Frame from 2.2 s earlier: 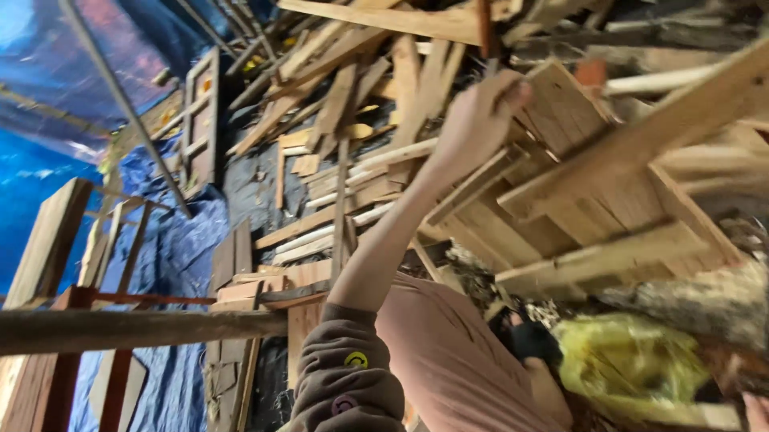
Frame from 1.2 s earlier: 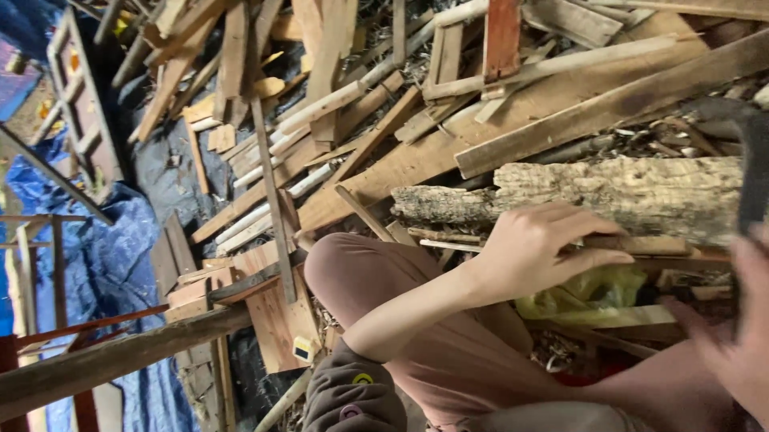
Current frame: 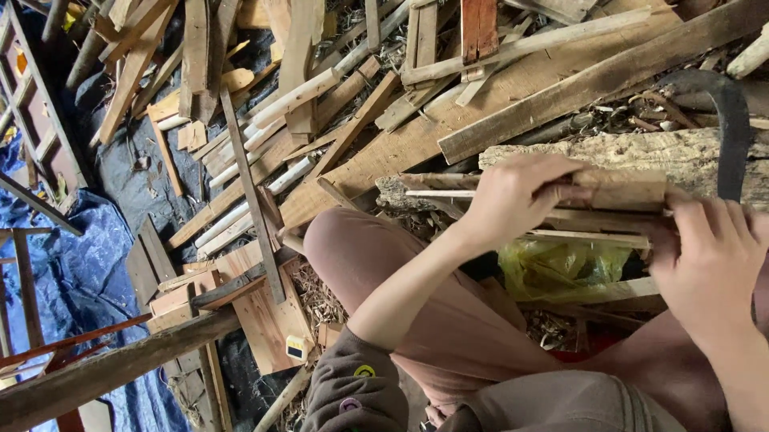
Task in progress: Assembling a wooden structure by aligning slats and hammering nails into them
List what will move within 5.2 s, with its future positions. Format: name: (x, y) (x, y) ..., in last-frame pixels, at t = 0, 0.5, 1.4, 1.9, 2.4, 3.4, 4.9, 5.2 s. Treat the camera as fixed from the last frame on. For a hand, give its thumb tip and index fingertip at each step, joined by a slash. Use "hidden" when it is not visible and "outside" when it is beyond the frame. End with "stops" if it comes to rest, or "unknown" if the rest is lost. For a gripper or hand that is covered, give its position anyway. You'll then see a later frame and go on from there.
wooden slat panel with long handle: (571, 210) (559, 188) (560, 184) (551, 192) (550, 192) (559, 229) (580, 193) (589, 197)
left hand: (570, 187)/(586, 164) (551, 164)/(562, 133) (534, 134)/(545, 122) (541, 149)/(562, 131) (541, 149)/(554, 127) (522, 200)/(536, 182) (514, 220)/(532, 169) (529, 230)/(538, 187)
right hand: (666, 224)/(673, 197) (748, 211)/(741, 235) outside/(743, 205) unknown

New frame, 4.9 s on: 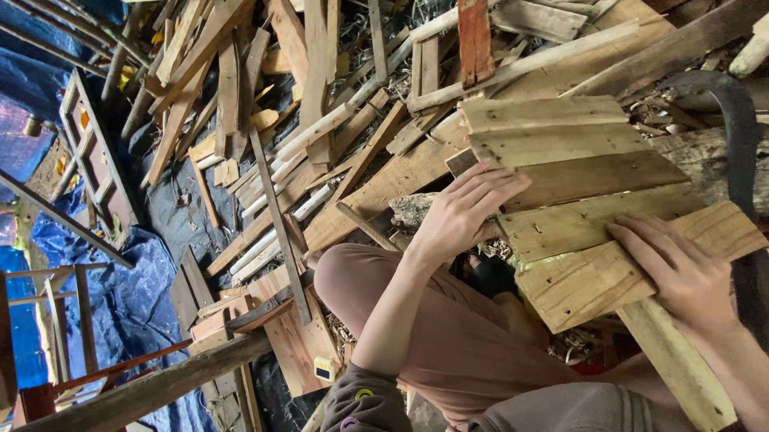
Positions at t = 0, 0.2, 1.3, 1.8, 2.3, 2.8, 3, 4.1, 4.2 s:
wooden slat panel with long handle: (577, 198) (583, 201) (571, 194) (567, 192) (563, 193) (575, 196) (573, 200) (562, 215) (562, 213)
left hand: (513, 226)/(525, 176) (526, 234)/(533, 193) (585, 133)/(546, 143) (575, 140)/(551, 142) (573, 145)/(546, 141) (588, 153)/(558, 153) (584, 158)/(558, 154) (557, 166)/(538, 156) (557, 165)/(539, 152)
right hand: (617, 269)/(615, 223) (636, 275)/(632, 225) (631, 206)/(636, 228) (624, 204)/(649, 194) (621, 198)/(649, 189) (730, 194)/outside (709, 163)/(722, 116) (688, 170)/(650, 135) (692, 176)/(652, 133)

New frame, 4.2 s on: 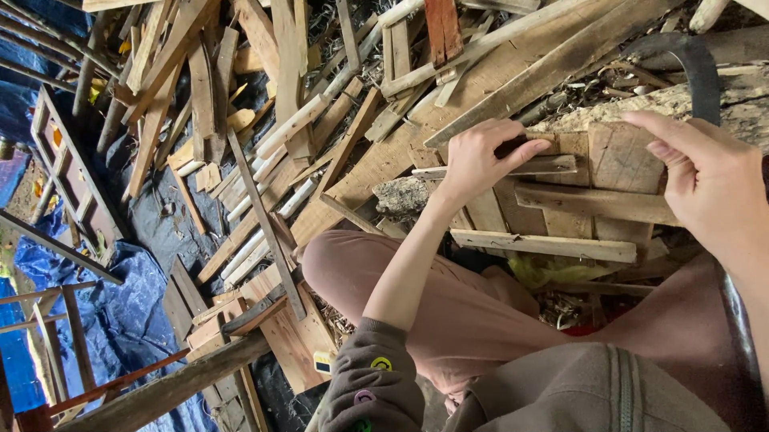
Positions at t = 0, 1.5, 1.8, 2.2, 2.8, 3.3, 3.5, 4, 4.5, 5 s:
wooden slat panel with long handle: (550, 196) (560, 175) (558, 159) (554, 158) (550, 172) (548, 175) (549, 176) (548, 177) (551, 188) (546, 186)
left hand: (542, 147)/(523, 135) (567, 184)/(548, 112) (562, 150)/(542, 80) (558, 134)/(539, 71) (463, 147)/(428, 120) (450, 165)/(436, 165) (462, 168)/(438, 177) (466, 189)/(458, 202) (469, 190)/(456, 197) (436, 181)/(455, 167)
right hand: (678, 147)/(635, 107) (622, 183)/(698, 89) unknown

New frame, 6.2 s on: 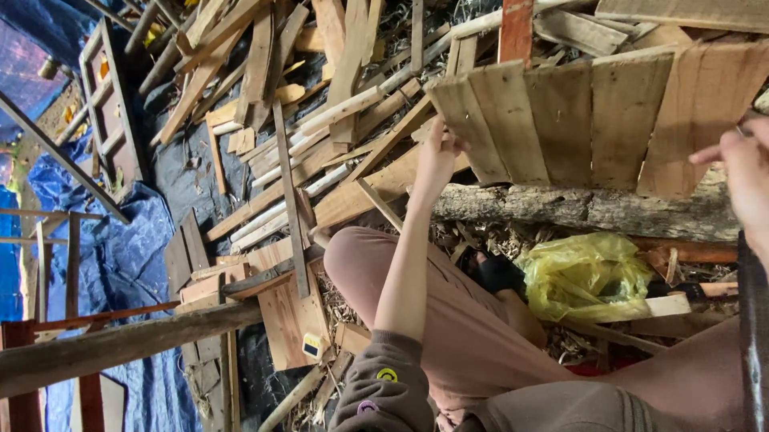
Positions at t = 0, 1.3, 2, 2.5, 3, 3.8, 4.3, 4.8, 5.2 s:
wooden slat panel with long handle: (583, 126) (565, 128) (565, 128) (575, 122) (571, 135) (568, 213) (570, 266) (572, 252) (579, 222)
left hand: (452, 142)/(455, 111) (425, 112)/(414, 91) (584, 102)/(577, 65) (557, 108)/(558, 78) (553, 112)/(526, 71) (527, 222)/(519, 190) (519, 308)/(514, 286) (512, 290)/(501, 264) (523, 233)/(509, 198)
right hand: (739, 138)/(738, 115) (681, 187)/(693, 178) (656, 204)/(708, 161) (697, 114)/(709, 78) (674, 99)/(679, 98) (696, 251)/(685, 213) (656, 361)/(672, 291) (660, 330)/(728, 279) (675, 267)/(717, 235)

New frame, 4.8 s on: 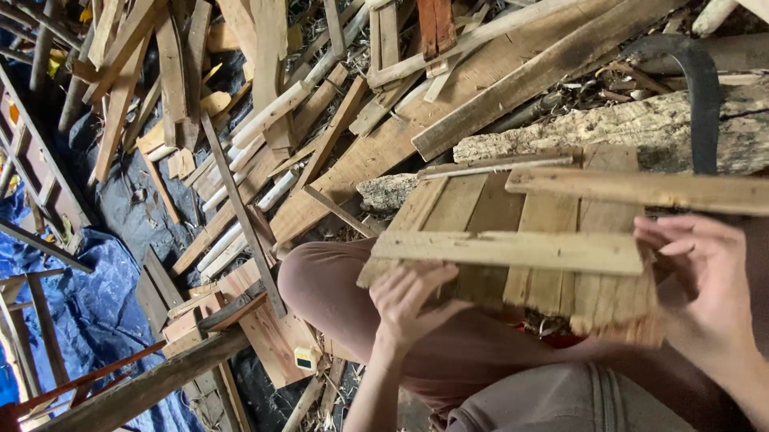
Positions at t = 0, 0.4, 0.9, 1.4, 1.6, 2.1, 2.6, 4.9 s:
wooden slat panel with long handle: (523, 238) (518, 210) (510, 219) (512, 222) (512, 222) (500, 186) (504, 184) (545, 168)
left hand: (469, 292)/(451, 268) (461, 239)/(436, 206) (455, 253)/(437, 221) (461, 265)/(445, 233) (456, 264)/(447, 246) (442, 126)/(425, 122) (472, 100)/(458, 99) (590, 64)/(549, 77)
right hand: (623, 303)/(679, 242) (624, 238)/(658, 199) (605, 248)/(626, 189) (610, 254)/(629, 198) (604, 256)/(605, 210) (614, 127)/(628, 120) (588, 113)/(590, 121) unknown

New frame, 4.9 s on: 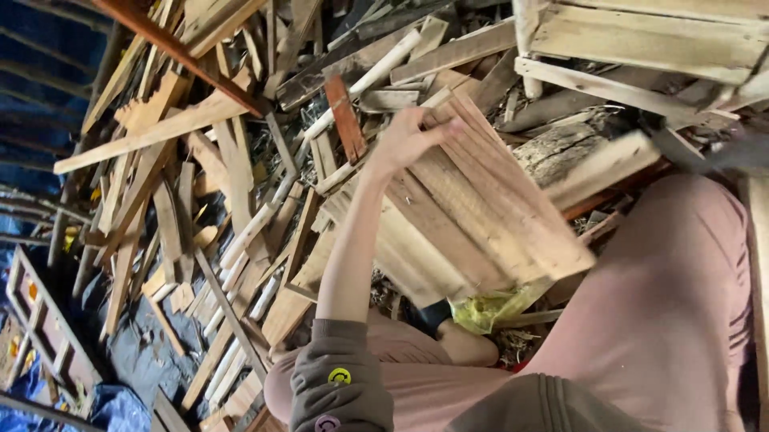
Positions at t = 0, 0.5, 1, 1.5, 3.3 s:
wooden slat panel with long handle: (457, 204) (475, 213) (472, 235) (469, 237) (489, 227)
left hand: (459, 127)/(440, 140) (450, 134)/(437, 150) (487, 170)/(477, 167) (499, 161)/(473, 170) (526, 179)/(488, 131)

